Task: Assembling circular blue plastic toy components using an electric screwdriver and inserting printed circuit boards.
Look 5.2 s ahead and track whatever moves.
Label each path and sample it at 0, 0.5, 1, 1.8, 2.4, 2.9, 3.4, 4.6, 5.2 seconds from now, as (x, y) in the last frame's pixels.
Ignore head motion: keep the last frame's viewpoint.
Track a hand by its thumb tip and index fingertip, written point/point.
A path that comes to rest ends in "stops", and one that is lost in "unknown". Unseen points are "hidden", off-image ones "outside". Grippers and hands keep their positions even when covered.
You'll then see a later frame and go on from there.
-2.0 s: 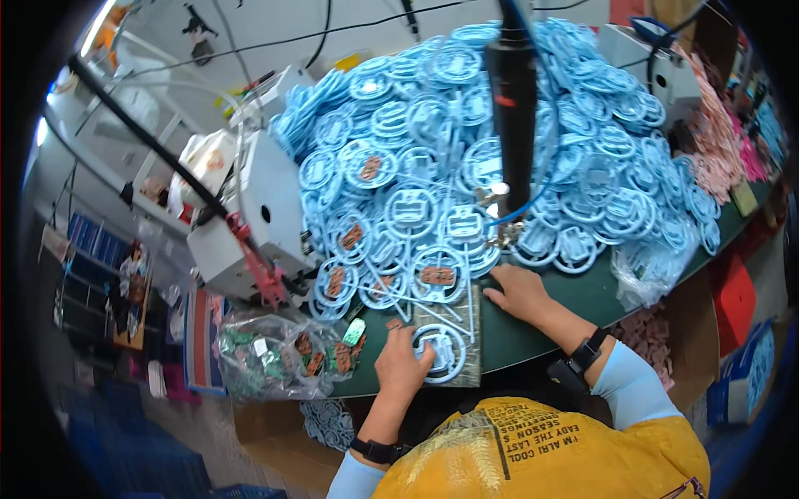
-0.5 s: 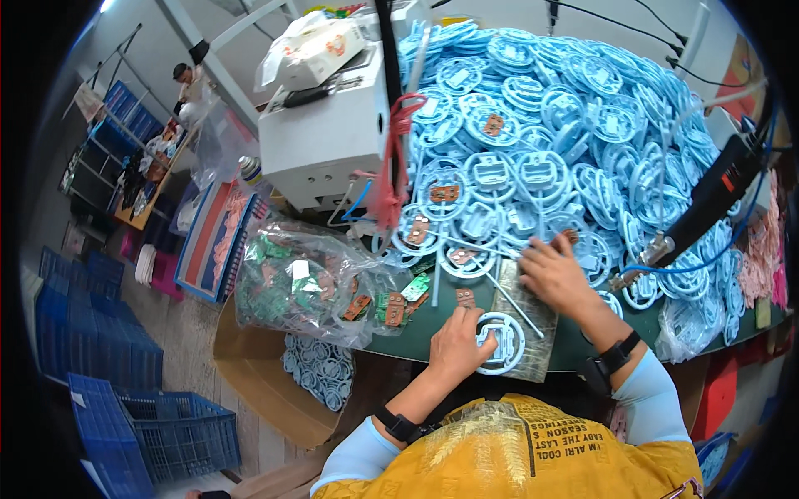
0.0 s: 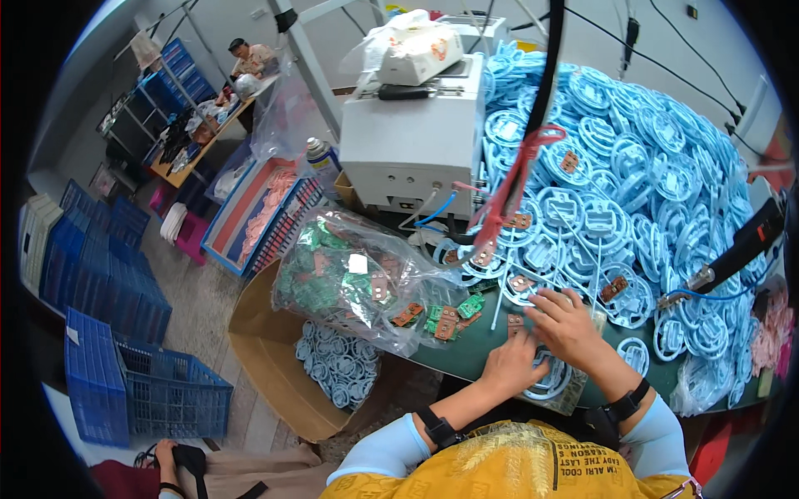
blue plastic wheel: (547, 373) (538, 377) (551, 371) (684, 400) (684, 400) (684, 400) (684, 400) (655, 362) (588, 373)
heap of blue plastic wheels: (618, 200) (618, 200) (618, 200) (665, 237) (660, 216) (661, 213) (661, 220) (616, 210) (616, 210)
left hand: (544, 361)/(535, 338) (550, 357)/(538, 339) (550, 355)/(543, 336) (620, 382)/(655, 362) (661, 298)/(670, 296) (657, 286)/(670, 282) (657, 278)/(676, 274) (561, 397)/(585, 375) (518, 407)/(529, 379)
right hand: (537, 331)/(529, 310) (531, 324)/(521, 304) (621, 358)/(629, 355) (678, 333)/(689, 309) (706, 290)/(713, 278) (715, 297)/(721, 287) (655, 362)/(670, 345) (671, 354)/(680, 341) (543, 411)/(552, 368)

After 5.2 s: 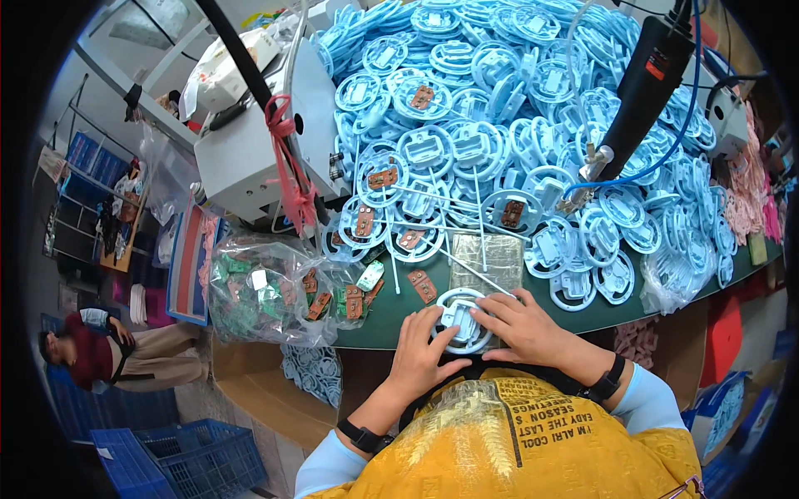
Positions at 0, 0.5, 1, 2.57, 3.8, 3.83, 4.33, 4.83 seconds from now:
blue plastic wheel: (463, 321) (405, 313) (406, 316) (439, 303) (457, 310) (457, 311) (459, 310) (484, 303)
left hand: (461, 358)/(455, 329) (420, 350)/(404, 322) (381, 322)/(390, 315) (462, 352)/(454, 309) (445, 300)/(434, 282) (445, 300)/(434, 282) (448, 296)/(440, 282) (368, 308)/(351, 289)
right hand: (488, 356)/(474, 311) (492, 305)/(486, 276) (466, 319)/(462, 301) (467, 299)/(455, 288) (462, 300)/(471, 287) (463, 300)/(471, 287) (465, 298)/(476, 287) (508, 278)/(507, 270)

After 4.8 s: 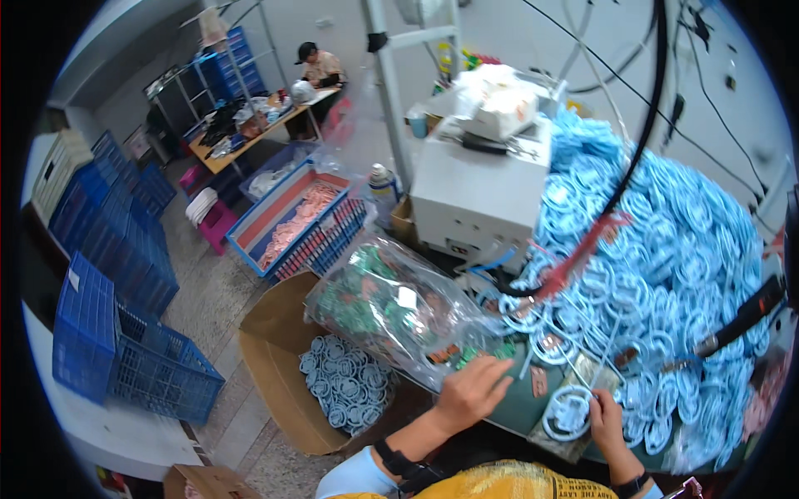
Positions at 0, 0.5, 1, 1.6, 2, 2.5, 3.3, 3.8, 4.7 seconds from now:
blue plastic wheel: (569, 413) (584, 412) (590, 416) (576, 420) (572, 418) (576, 399) stops
clear bag of circuit boards: (390, 307) (390, 307) (390, 307) (390, 307) (395, 305) (394, 300) (359, 273) (389, 296) (382, 293)
bunch of green and brown circuit boards: (489, 353) (489, 353) (489, 353) (489, 353) (489, 353) (495, 386) (517, 365) (529, 352) (518, 354)
left hand: (504, 378)/(507, 357) (398, 229)/(400, 215) (428, 223)/(433, 220) (423, 318)/(432, 260) (413, 343)/(421, 330) (365, 260)/(368, 254) (303, 221)/(316, 215) (329, 281)/(341, 272) (433, 351)/(435, 333)
right hand: (591, 402)/(592, 395) (604, 400)/(603, 393) (607, 404)/(607, 396) (599, 405)/(599, 400) (594, 405)/(595, 397) (500, 419)/(496, 391) (490, 354)/(495, 329) (553, 353)/(550, 324) (487, 406)/(481, 380)

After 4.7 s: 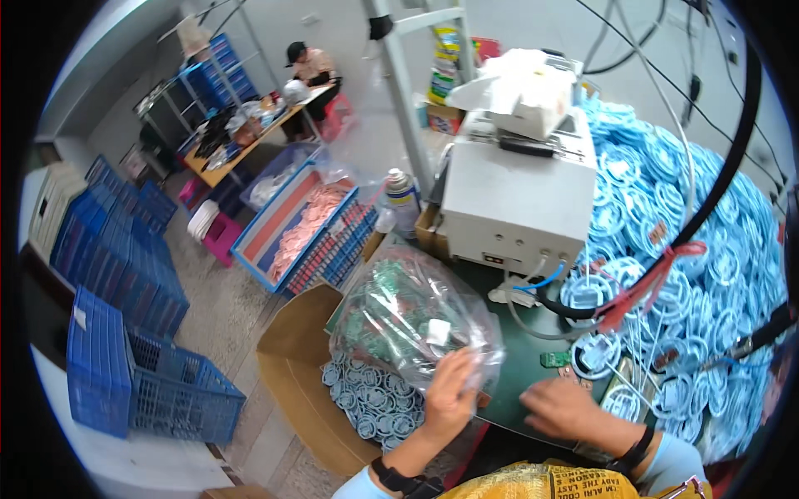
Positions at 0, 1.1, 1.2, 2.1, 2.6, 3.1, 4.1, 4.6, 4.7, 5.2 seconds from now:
clear bag of circuit boards: (415, 319) (427, 315) (427, 315) (473, 335) stops
heap of blue plastic wheels: (680, 249) (680, 249) (680, 249) (680, 249) (711, 263) (701, 258) (690, 269) (690, 269) (693, 278) (689, 270)
left hand: (475, 376)/(477, 358) (493, 361)/(505, 341) (487, 357)/(497, 339) (522, 405)/(532, 383) (570, 384)/(586, 353) (544, 387)/(557, 362) (593, 337)/(610, 316) (627, 391)/(644, 373) (639, 397)/(669, 365) (668, 307)/(700, 278)
right hand: (530, 422)/(525, 399) (482, 376)/(480, 359) (477, 374)/(476, 356) (622, 359)/(635, 331) (647, 281)/(648, 278) (662, 251)/(665, 252) (656, 362)/(676, 337) (642, 442)/(673, 415) (647, 429)/(676, 404) (664, 399)/(687, 377)

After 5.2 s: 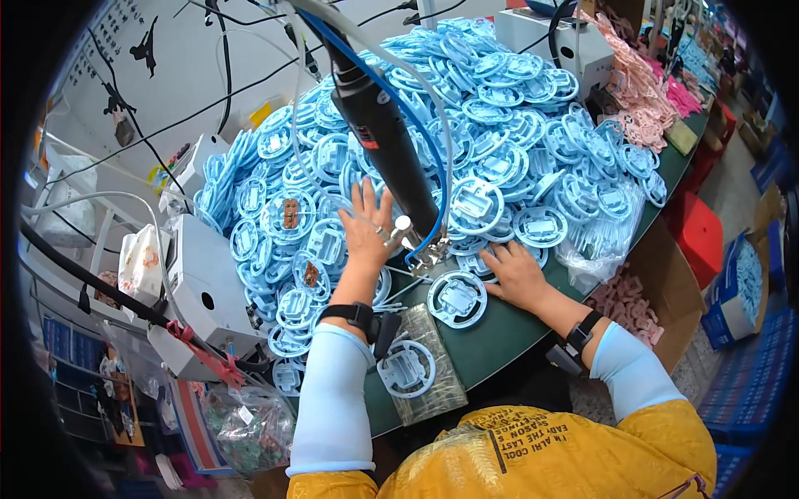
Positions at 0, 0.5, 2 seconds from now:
heap of blue plastic wheels: (418, 162) (415, 162) (403, 177)
left hand: (398, 230)/(389, 183) (339, 218)/(339, 178) (335, 314)/(324, 292)
right hand: (485, 287)/(482, 251) (515, 296)/(514, 273) (367, 282)/(366, 279)

